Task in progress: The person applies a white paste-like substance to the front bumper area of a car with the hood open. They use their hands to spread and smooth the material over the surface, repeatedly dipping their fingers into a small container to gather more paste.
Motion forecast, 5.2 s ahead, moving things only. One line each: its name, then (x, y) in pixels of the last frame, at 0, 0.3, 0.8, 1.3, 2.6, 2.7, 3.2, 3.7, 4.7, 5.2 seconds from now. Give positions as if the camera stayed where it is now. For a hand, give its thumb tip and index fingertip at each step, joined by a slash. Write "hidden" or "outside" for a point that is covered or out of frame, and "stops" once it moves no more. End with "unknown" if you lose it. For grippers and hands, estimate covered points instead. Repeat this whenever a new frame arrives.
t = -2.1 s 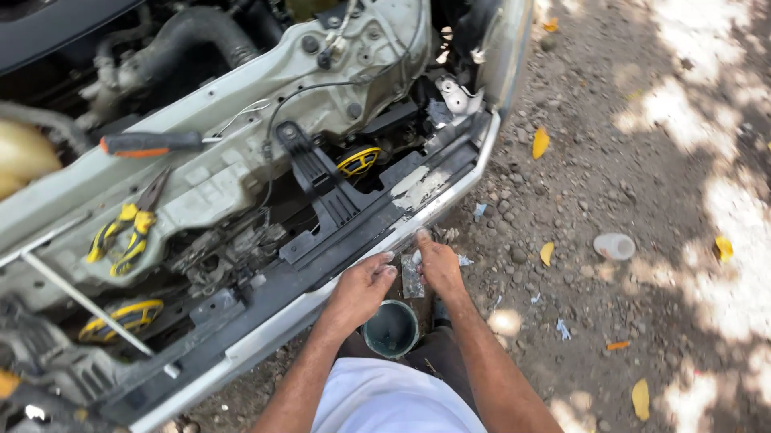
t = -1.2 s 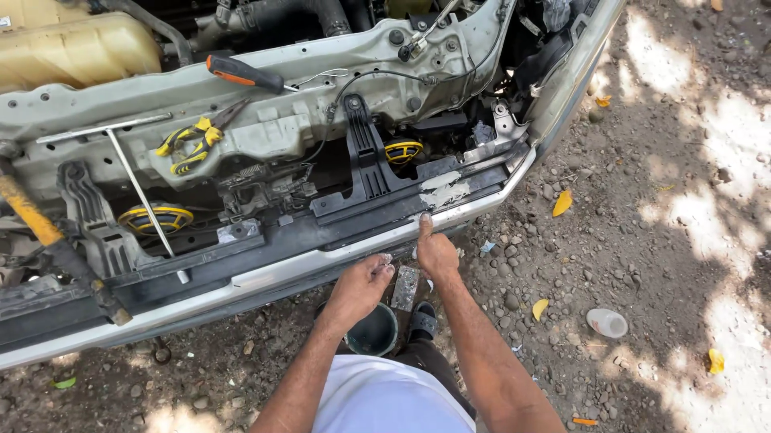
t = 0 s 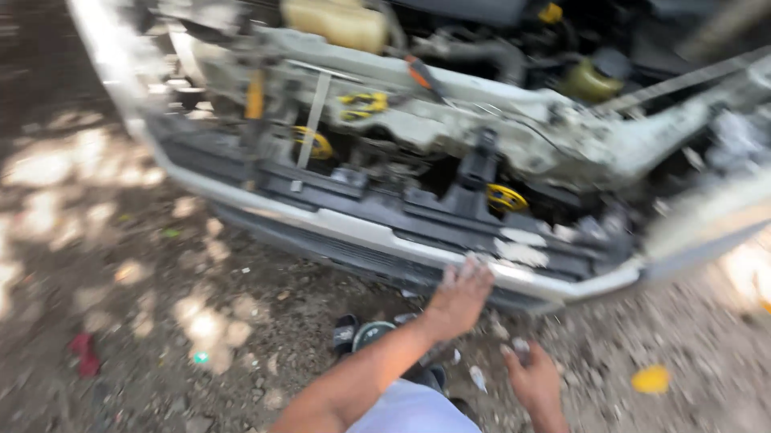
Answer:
left hand: (474, 303)/(487, 272) (481, 316)/(492, 282) (467, 313)/(474, 277) (472, 305)/(478, 274) (470, 349)/(464, 331) (469, 348)/(464, 331) (468, 345)/(461, 328) (477, 328)/(475, 297) (482, 299)/(492, 266) (481, 289)/(487, 269)
right hand: (505, 352)/(522, 350) (498, 346)/(518, 324) (482, 323)/(495, 301) (485, 313)/(488, 284) (494, 318)/(495, 302) (494, 312)/(494, 297) (496, 322)/(498, 307) (497, 323)/(498, 304) (502, 320)/(496, 297) (499, 315)/(493, 291)

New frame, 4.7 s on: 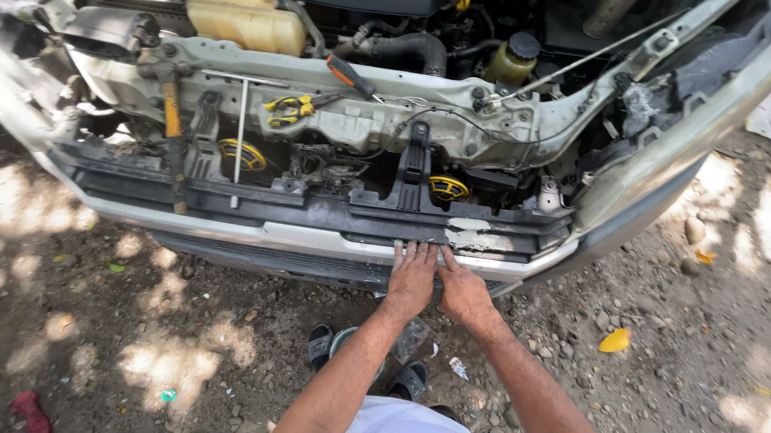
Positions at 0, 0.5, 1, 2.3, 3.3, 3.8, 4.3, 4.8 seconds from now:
right hand: (448, 294)/(440, 272) (444, 289)/(436, 267) (439, 280)/(431, 259) (446, 296)/(443, 284) (451, 296)/(445, 284) (456, 296)/(454, 283) (448, 295)/(444, 275) (442, 298)/(438, 273)

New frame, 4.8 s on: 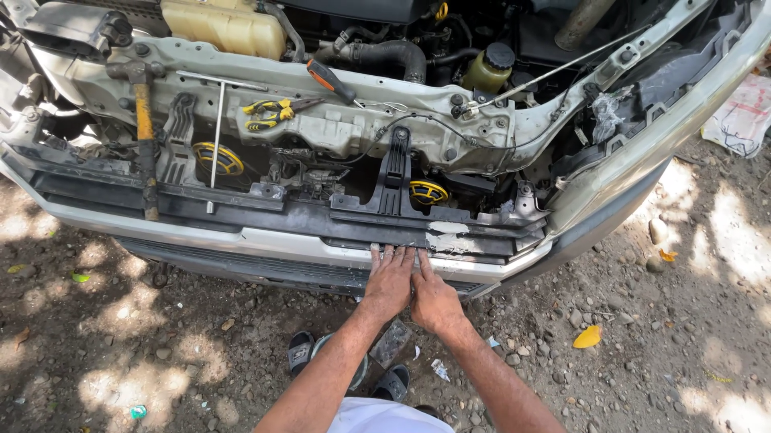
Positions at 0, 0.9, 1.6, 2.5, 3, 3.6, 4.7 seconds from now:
left hand: (406, 283)/(410, 245) (404, 292)/(420, 252) (405, 294)/(421, 252) (421, 270)/(416, 245) (395, 265)/(399, 238) (421, 275)/(421, 243) (433, 296)/(428, 294)
right hand: (419, 296)/(415, 272) (447, 293)/(464, 261) (429, 296)/(448, 264) (429, 269)/(477, 239) (469, 271)/(484, 238) (459, 272)/(471, 233) (456, 279)/(449, 246)

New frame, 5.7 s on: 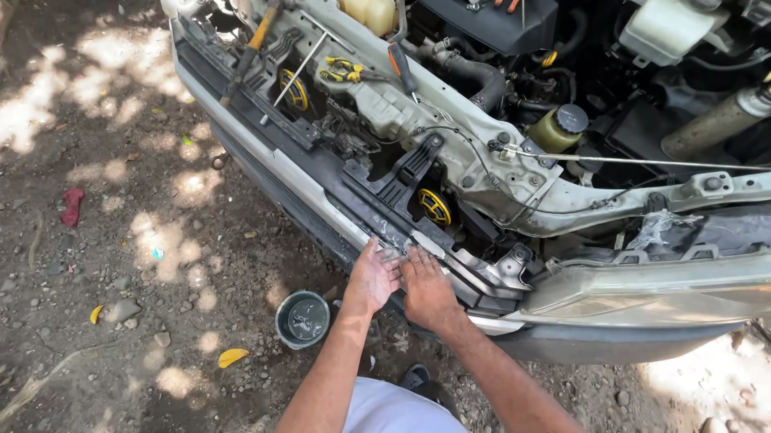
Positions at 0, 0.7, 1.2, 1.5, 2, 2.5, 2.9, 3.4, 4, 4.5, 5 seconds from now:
left hand: (372, 240)/(395, 250) (382, 223)/(415, 245) (373, 224)/(404, 243) (373, 224)/(403, 239) (371, 220)/(397, 238) (369, 220)/(398, 238) (386, 227)/(410, 247) (394, 229)/(415, 248) (393, 231)/(420, 245) (389, 237)/(419, 253) (393, 237)/(429, 251)
right hand: (411, 291)/(406, 262) (436, 289)/(427, 274) (451, 319)/(441, 305) (454, 321)/(443, 311) (464, 321)/(451, 310) (465, 326)/(452, 314) (461, 321)/(447, 309) (464, 324)/(451, 313) (462, 327)/(450, 316) (461, 326)/(450, 315) (437, 294)/(433, 250)

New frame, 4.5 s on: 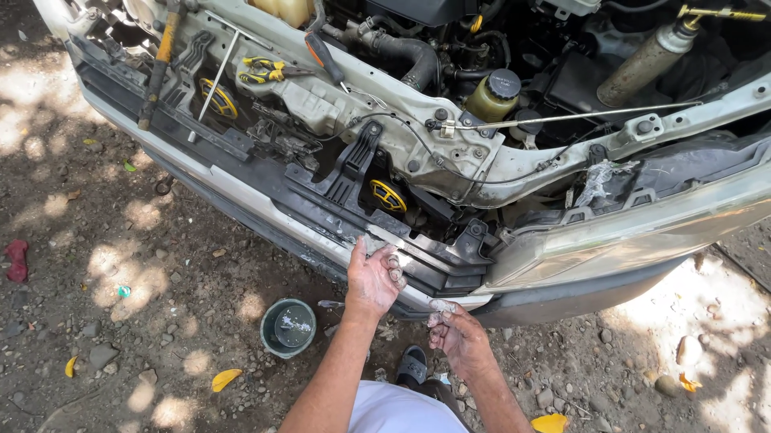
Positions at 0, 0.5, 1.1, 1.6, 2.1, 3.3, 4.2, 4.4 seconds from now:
left hand: (359, 238)/(392, 249) (363, 237)/(403, 244) (366, 238)/(404, 247) (341, 258)/(375, 259) (275, 361)/(287, 359) (227, 327)/(241, 322) (423, 320)/(430, 308) (455, 310)/(462, 302)
right hand: (447, 314)/(435, 305) (417, 287)/(406, 244) (418, 281)/(399, 239) (408, 283)/(387, 246) (308, 350)/(315, 346) (223, 320)/(226, 316) (474, 315)/(462, 305) (498, 311)/(486, 304)

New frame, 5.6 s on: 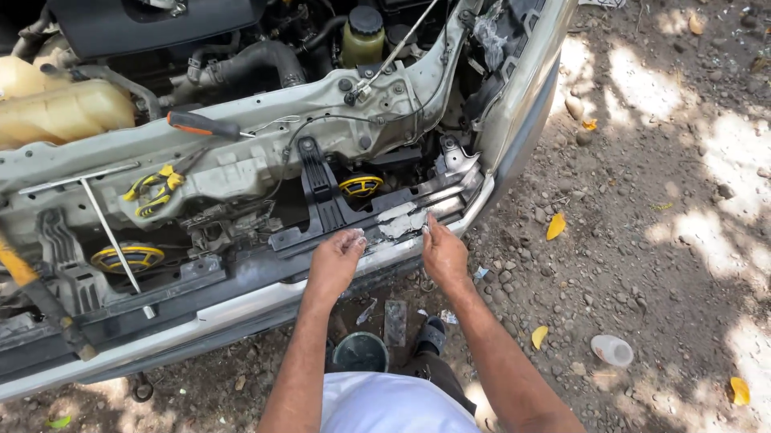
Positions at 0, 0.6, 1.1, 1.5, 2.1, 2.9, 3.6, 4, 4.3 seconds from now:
left hand: (363, 244)/(360, 235) (363, 250)/(359, 243) (366, 247)/(362, 239) (368, 244)/(365, 238) (368, 249)/(366, 244) (353, 244)/(353, 237) (344, 247)/(344, 240) (350, 245)/(349, 240) (350, 247)/(350, 242)
right hand: (424, 236)/(429, 216) (438, 248)/(443, 211) (433, 252)/(436, 225) (434, 255)/(424, 223) (412, 243)/(419, 227) (398, 245)/(382, 221) (385, 236)/(385, 230) (395, 247)/(381, 232) (400, 251)/(391, 270)

